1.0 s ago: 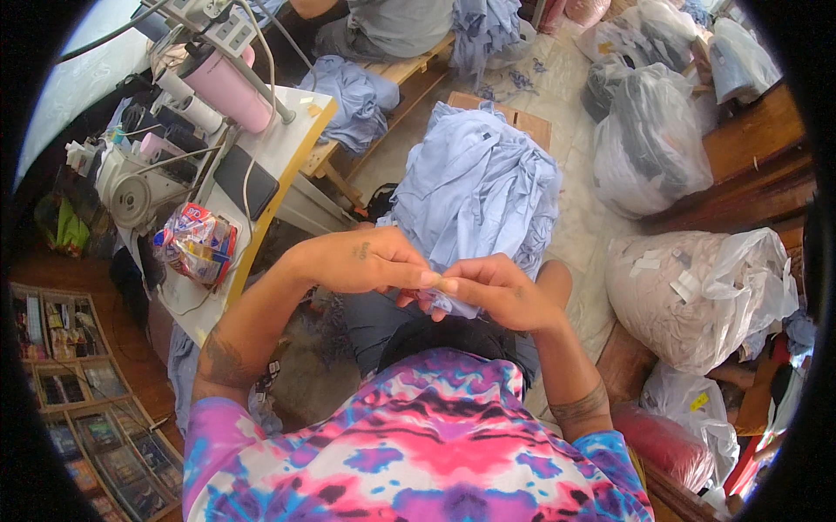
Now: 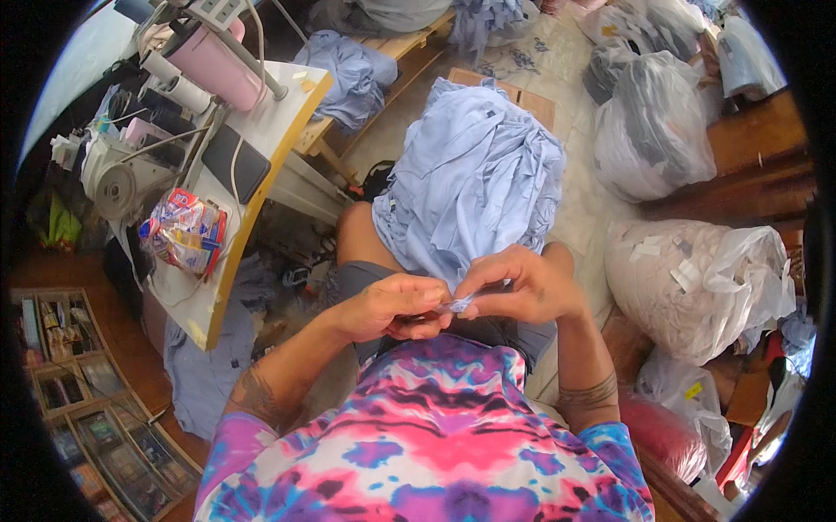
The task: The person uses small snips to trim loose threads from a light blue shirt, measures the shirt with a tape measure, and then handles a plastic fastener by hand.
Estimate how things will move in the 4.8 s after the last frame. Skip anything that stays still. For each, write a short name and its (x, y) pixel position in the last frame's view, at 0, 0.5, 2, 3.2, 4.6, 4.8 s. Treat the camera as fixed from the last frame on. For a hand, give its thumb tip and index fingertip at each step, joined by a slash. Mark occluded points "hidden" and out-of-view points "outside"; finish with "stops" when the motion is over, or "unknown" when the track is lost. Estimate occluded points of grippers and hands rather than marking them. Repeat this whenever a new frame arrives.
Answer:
light blue shirt: (460, 222) (454, 223) (454, 225) (457, 201) (478, 193) (479, 191)
small red thread snips: hidden hidden hidden (416, 263) (418, 204) (442, 199)
left hand: (435, 287)/(444, 322) (438, 295)/(440, 327) (436, 306)/(428, 329) (442, 272)/(439, 269) (437, 202)/(435, 189) (458, 203)/(456, 189)
right hand: (471, 312)/(457, 303) (472, 315)/(456, 304) (464, 321)/(456, 309) (454, 286)/(456, 274) (488, 227)/(504, 215) (473, 233)/(483, 229)

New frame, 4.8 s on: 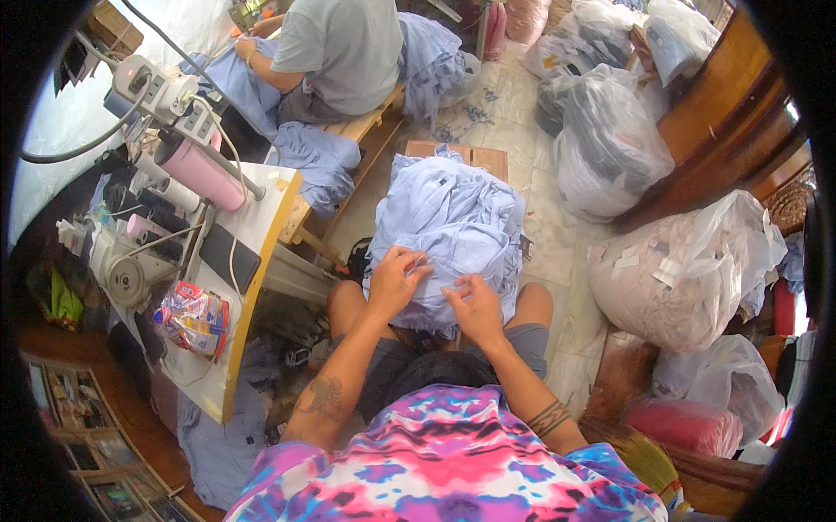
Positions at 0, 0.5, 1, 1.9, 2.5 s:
small red thread snips: (413, 268) (413, 313) (428, 318) (414, 319) (413, 319)
left hand: (427, 269)/(424, 257) (429, 306)/(427, 297) (439, 327)/(431, 310) (428, 322)/(421, 307) (424, 321)/(419, 308)

